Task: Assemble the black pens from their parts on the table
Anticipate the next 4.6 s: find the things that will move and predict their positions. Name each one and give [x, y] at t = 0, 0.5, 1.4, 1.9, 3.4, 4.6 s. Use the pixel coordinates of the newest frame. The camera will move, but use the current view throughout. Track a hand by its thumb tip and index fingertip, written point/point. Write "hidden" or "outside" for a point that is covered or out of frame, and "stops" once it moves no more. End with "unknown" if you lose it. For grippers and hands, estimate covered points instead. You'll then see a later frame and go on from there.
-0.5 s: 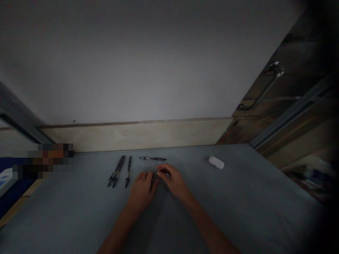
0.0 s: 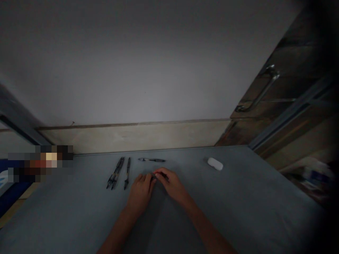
black click pen body: [150, 176] [150, 178] [144, 179] [143, 181] [140, 178] [136, 177]
black pen grip section: [163, 176] [163, 175] [170, 168] [175, 164] [168, 162] [168, 162]
left hand: [151, 179]/[153, 181] [150, 179]/[152, 179] [148, 175]/[145, 186] [147, 174]/[145, 185] [149, 170]/[148, 181] [145, 168]/[145, 177]
right hand: [155, 173]/[152, 175] [155, 173]/[151, 173] [163, 165]/[160, 167] [173, 162]/[168, 159] [160, 164]/[156, 169] [162, 163]/[154, 171]

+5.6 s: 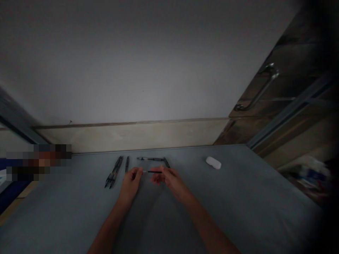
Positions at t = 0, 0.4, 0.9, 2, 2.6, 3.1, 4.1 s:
left hand: [143, 165]/[142, 178] [146, 168]/[145, 177] stops

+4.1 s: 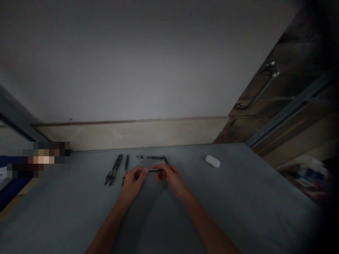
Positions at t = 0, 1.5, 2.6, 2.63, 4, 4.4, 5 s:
black click pen body: [136, 174] [135, 175] [136, 175] [136, 175] [140, 178] [147, 183] [141, 178]
left hand: [148, 166]/[143, 178] [147, 166]/[142, 178] [148, 167]/[144, 177] [149, 167]/[145, 176] [147, 171]/[145, 180] [151, 177]/[150, 182] [147, 172]/[143, 184]
right hand: [161, 158]/[153, 169] [161, 159]/[152, 168] [161, 163]/[152, 168] [161, 163]/[152, 168] [164, 156]/[156, 170] [156, 162]/[151, 177] [164, 159]/[155, 162]

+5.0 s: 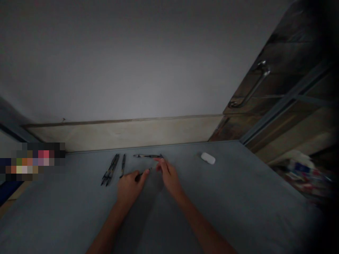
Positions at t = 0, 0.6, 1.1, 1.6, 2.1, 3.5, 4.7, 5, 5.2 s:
black click pen body: [138, 177] [137, 175] [139, 176] [140, 178] [140, 178] [146, 174] [147, 174] [149, 177] [147, 175]
black pen grip section: [163, 158] [169, 156] [166, 161] [158, 164] [153, 164] [157, 171] stops
left hand: [143, 171]/[140, 183] [141, 169]/[139, 181] [143, 170]/[141, 182] [144, 171]/[142, 183] [143, 171]/[142, 183] [145, 174]/[150, 179] [145, 175]/[150, 180] [149, 177]/[153, 179] [147, 174]/[153, 179]
right hand: [161, 157]/[152, 161] [167, 159]/[162, 159] [160, 159]/[161, 159] [161, 155]/[159, 161] [155, 159]/[156, 162] [149, 166]/[156, 177] [149, 168]/[155, 177] [149, 168]/[156, 180] [148, 169]/[152, 178]

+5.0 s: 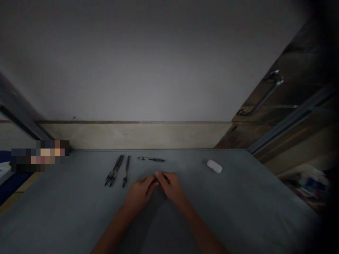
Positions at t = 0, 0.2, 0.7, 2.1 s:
black click pen body: [153, 181] [152, 179] [153, 180] [143, 176]
black pen grip section: [165, 178] [163, 177] [164, 178] [145, 191]
left hand: [153, 182]/[157, 183] [151, 178]/[156, 184] [152, 180]/[157, 186] [141, 168]/[148, 175]
right hand: [154, 172]/[160, 185] [153, 173]/[156, 182] [155, 174]/[161, 185] [150, 174]/[149, 176]

